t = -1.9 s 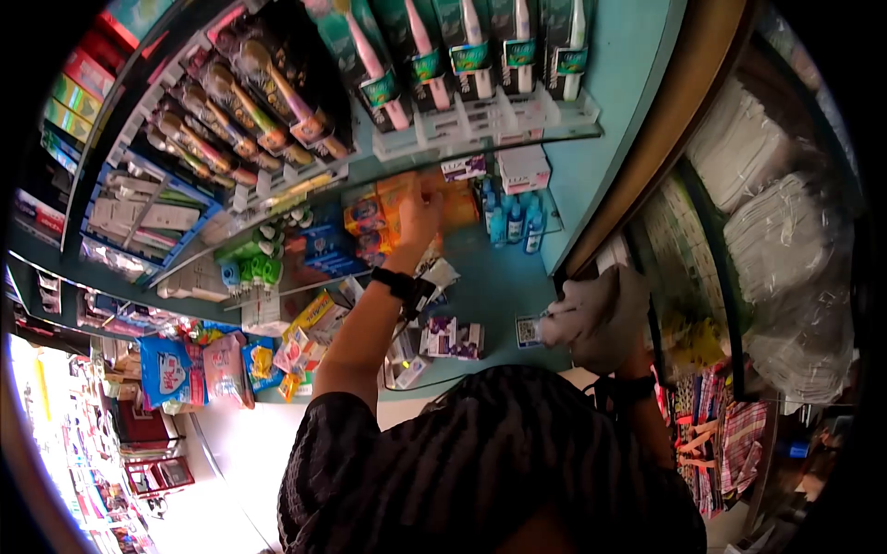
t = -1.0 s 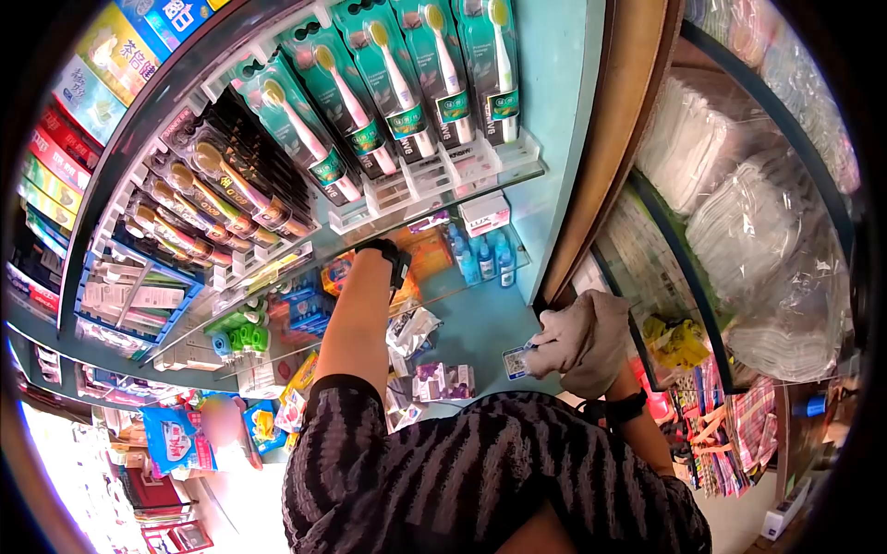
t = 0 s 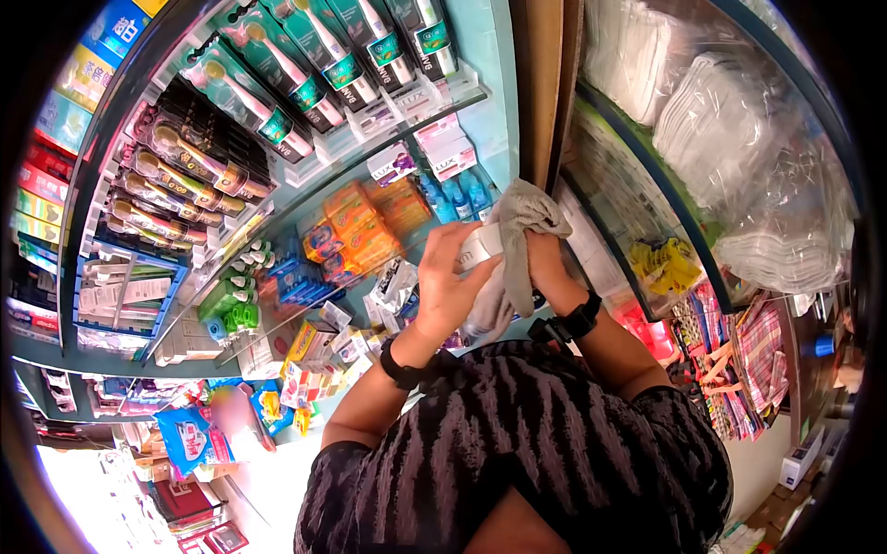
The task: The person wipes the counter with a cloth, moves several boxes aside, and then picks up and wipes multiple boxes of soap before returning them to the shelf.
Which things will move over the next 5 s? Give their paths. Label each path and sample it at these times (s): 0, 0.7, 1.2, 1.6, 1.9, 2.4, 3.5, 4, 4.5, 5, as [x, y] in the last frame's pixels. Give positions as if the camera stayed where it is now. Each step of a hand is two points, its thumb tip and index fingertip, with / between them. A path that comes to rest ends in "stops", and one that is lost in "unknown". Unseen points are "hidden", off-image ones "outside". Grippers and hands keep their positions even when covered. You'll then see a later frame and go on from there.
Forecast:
grey cloth: [518, 242] [522, 241] [497, 238] [503, 239] [504, 223] [500, 246] [489, 269] [494, 246] [503, 261] [518, 250]
purple and white LUX soap box: [480, 248] [478, 253] [453, 226] [451, 233] [450, 246] [452, 236] [434, 243] [401, 314] [414, 330] [414, 326]
left hand: [491, 259]/[479, 225] [482, 266]/[470, 242] [468, 253]/[442, 219] [448, 255]/[431, 217] [461, 260]/[437, 229] [432, 244]/[428, 219] [433, 258]/[405, 220] [400, 326]/[383, 302] [411, 335]/[405, 319] [372, 238]/[361, 221]
right hand: [510, 232]/[505, 215] [502, 233]/[498, 217] [473, 250]/[458, 224] [491, 213]/[475, 203] [487, 206]/[471, 196] [493, 205]/[462, 206] [478, 216]/[457, 227] [510, 191]/[488, 198] [525, 206]/[503, 212] [538, 218]/[520, 210]

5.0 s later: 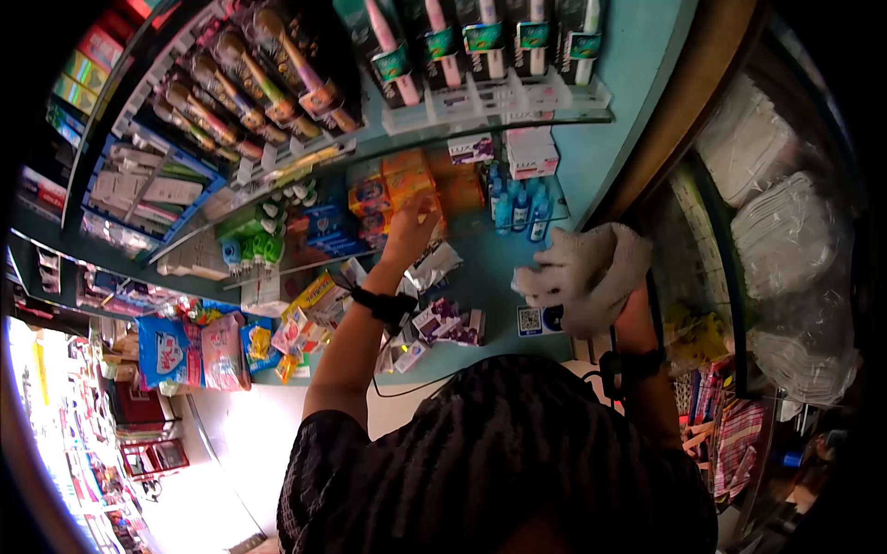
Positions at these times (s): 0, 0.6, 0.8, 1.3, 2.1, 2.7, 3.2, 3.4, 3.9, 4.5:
grey cloth: [588, 277] [622, 288] [622, 286] [620, 281] [588, 256] [607, 263] [598, 266] [599, 270] [595, 238] [598, 248]
purple and white LUX soap box: hidden hidden hidden hidden [579, 273] [594, 293] [589, 307] [590, 305] [609, 261] [592, 272]
left hand: [438, 212]/[431, 192] [442, 121]/[438, 104] [444, 119]/[440, 103] [472, 135]/[463, 113] [548, 278]/[564, 239] [560, 285]/[551, 250] [535, 274]/[539, 257] [522, 263]/[534, 248] [580, 280]/[551, 212] [550, 281]/[545, 233]
right hand: [618, 255]/[601, 240] [655, 263]/[630, 255] [647, 262]/[623, 253] [634, 262]/[611, 251] [561, 258]/[567, 233] [587, 254]/[583, 230] [595, 243]/[569, 248] [588, 250]/[568, 249] [564, 236]/[555, 208] [599, 207]/[574, 209]

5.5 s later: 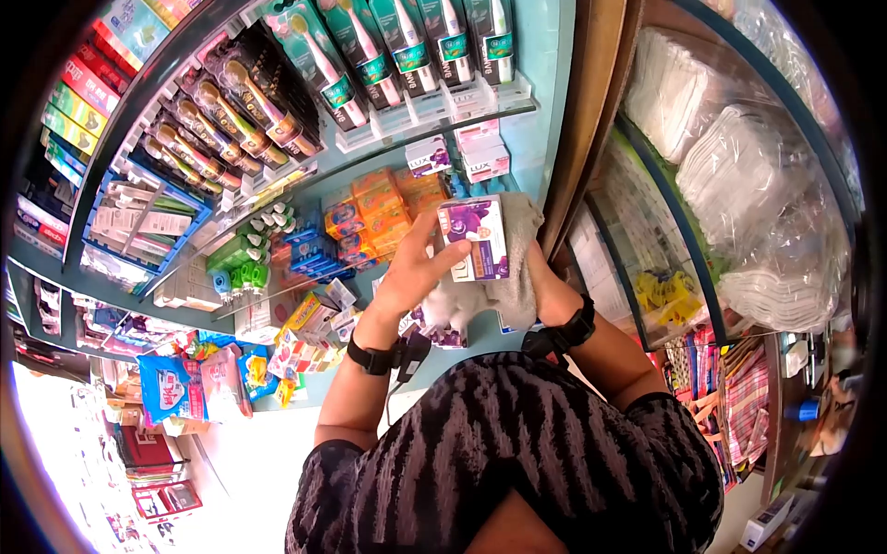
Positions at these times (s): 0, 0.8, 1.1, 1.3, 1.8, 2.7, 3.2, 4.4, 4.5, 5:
grey cloth: [513, 270] [487, 306] [518, 279] [528, 287] [521, 289] [574, 278] [553, 261] [534, 243] [537, 243] [528, 262]
purple and white LUX soap box: [473, 238] [464, 254] [409, 283] [409, 315] [413, 321] stops
purple and white LUX soap box: [427, 155] [427, 155] [427, 155] [427, 155] [427, 155] [433, 162] [433, 167] [492, 249] [494, 253] [475, 243]
left hand: [467, 245]/[459, 213] [455, 269]/[435, 223] [405, 290]/[387, 265] [407, 318]/[397, 304] [404, 320]/[405, 306] [425, 162]/[415, 155] [438, 183]/[422, 167] [484, 262]/[480, 240] [485, 266]/[482, 246] [464, 251]/[461, 233]
right hand: [500, 217]/[466, 226] [485, 254]/[475, 248] [506, 258]/[505, 264] [533, 249]/[522, 260] [522, 270]/[518, 264] [581, 261]/[574, 257] [549, 258]/[547, 263] [526, 229]/[512, 221] [526, 226]/[513, 219] [541, 224]/[512, 221]

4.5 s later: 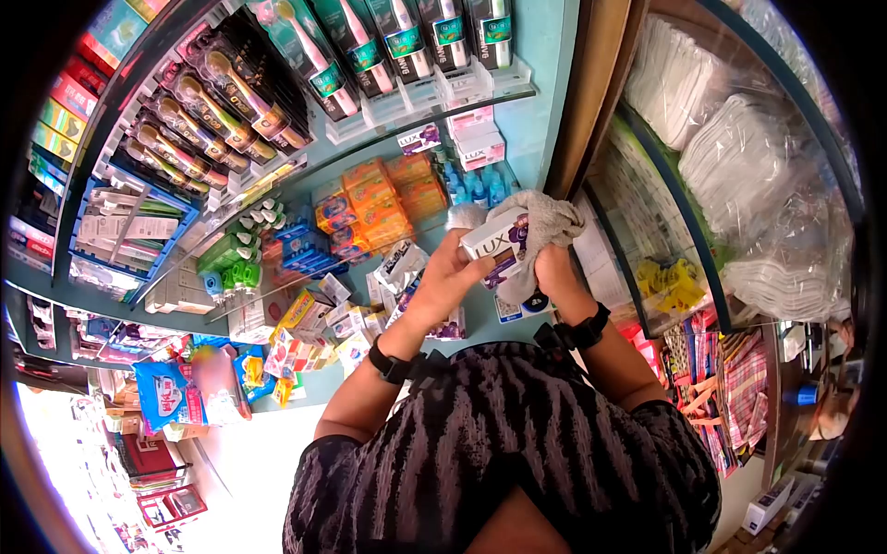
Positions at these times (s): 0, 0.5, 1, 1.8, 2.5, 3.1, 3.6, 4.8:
grey cloth: [541, 233] [531, 252] [542, 203] [505, 265] [528, 217] [507, 269] [528, 277] [523, 258]
purple and white LUX soap box: [496, 244] [476, 235] [497, 221] [474, 215] [470, 231] [437, 277] [372, 361] [432, 352]
left hand: [488, 259]/[483, 237] [466, 243]/[461, 224] [511, 248]/[483, 208] [446, 204]/[463, 197] [461, 237]/[455, 221] [416, 286]/[425, 275] [364, 363]/[362, 357] [393, 350]/[399, 344]
right hand: [529, 215]/[514, 208] [543, 212]/[513, 210] [507, 201]/[503, 188] [498, 211]/[474, 211] [503, 225]/[498, 201] [502, 237]/[498, 228] [537, 224]/[527, 230] [543, 213]/[521, 216]

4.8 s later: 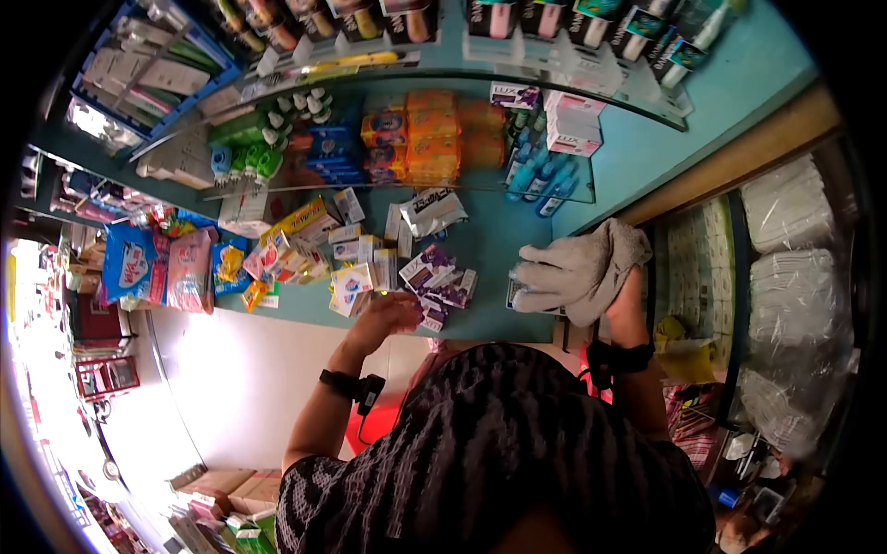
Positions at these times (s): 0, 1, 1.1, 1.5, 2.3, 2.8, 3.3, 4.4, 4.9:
grey cloth: [585, 270] [636, 317] [624, 317] [622, 275] [619, 242] [623, 240] [625, 255] [629, 272] [643, 233]
purple and white LUX soap box: [514, 96] [535, 146] [538, 152] [549, 184] [576, 262] [585, 267] [603, 211] [596, 232] [613, 254]
left hand: [408, 305]/[414, 299] [515, 104]/[503, 88] [522, 104]/[510, 87] [543, 199]/[532, 171] [570, 287]/[580, 247] [602, 282]/[588, 231] [594, 246]/[589, 205] [591, 234]/[588, 200] [612, 274]/[605, 239]
right hand: [625, 239]/[602, 229] [684, 314]/[658, 288] [669, 313]/[646, 292] [616, 274]/[614, 257] [609, 229]/[611, 207] [593, 241]/[609, 215] [598, 254]/[614, 215] [627, 238]/[633, 201] [639, 220]/[627, 204]

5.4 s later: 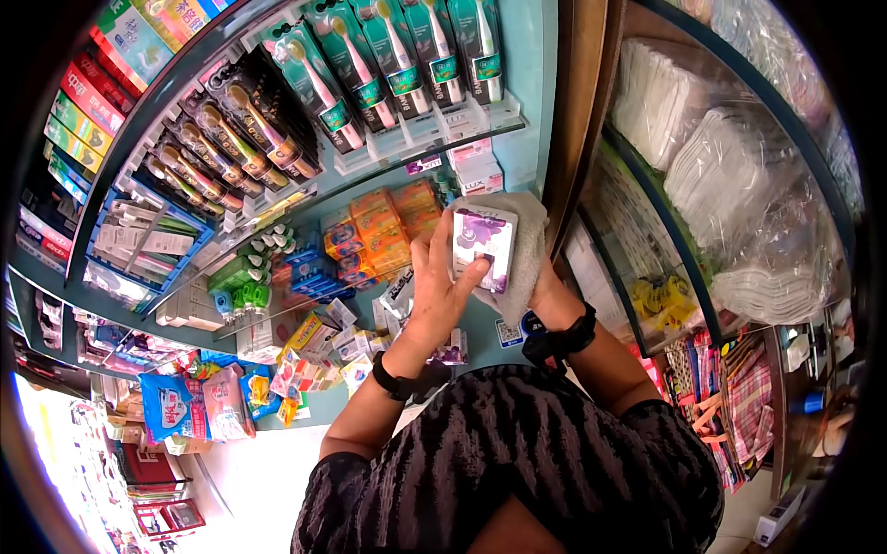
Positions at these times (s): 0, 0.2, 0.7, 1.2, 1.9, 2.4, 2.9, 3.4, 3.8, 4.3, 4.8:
grey cloth: [524, 242] [519, 252] [512, 249] [515, 252] [498, 284] [497, 295] [518, 298] [515, 302] [524, 297] [540, 286] [576, 296]
purple and white LUX soap box: [484, 247] [484, 261] [455, 237] [468, 253] [382, 382] [396, 382] [393, 381] [394, 383] [391, 383] [392, 370] [392, 370]
left hand: [487, 266]/[446, 216] [492, 276]/[459, 214] [459, 241]/[433, 225] [461, 259]/[453, 240] [384, 383]/[376, 364] [427, 392]/[419, 377] [426, 376]/[428, 366] [430, 375]/[432, 366] [427, 379]/[421, 370] [402, 298]/[399, 285] [407, 191]/[404, 179]
right hand: [511, 218]/[479, 217] [499, 233]/[479, 230] [491, 241]/[477, 224] [512, 215]/[500, 206] [475, 296]/[483, 275] [510, 253]/[497, 256] [534, 255]/[520, 262] [529, 255]/[517, 266] [540, 256]/[527, 263] [542, 257]/[535, 259] [581, 281]/[585, 279]

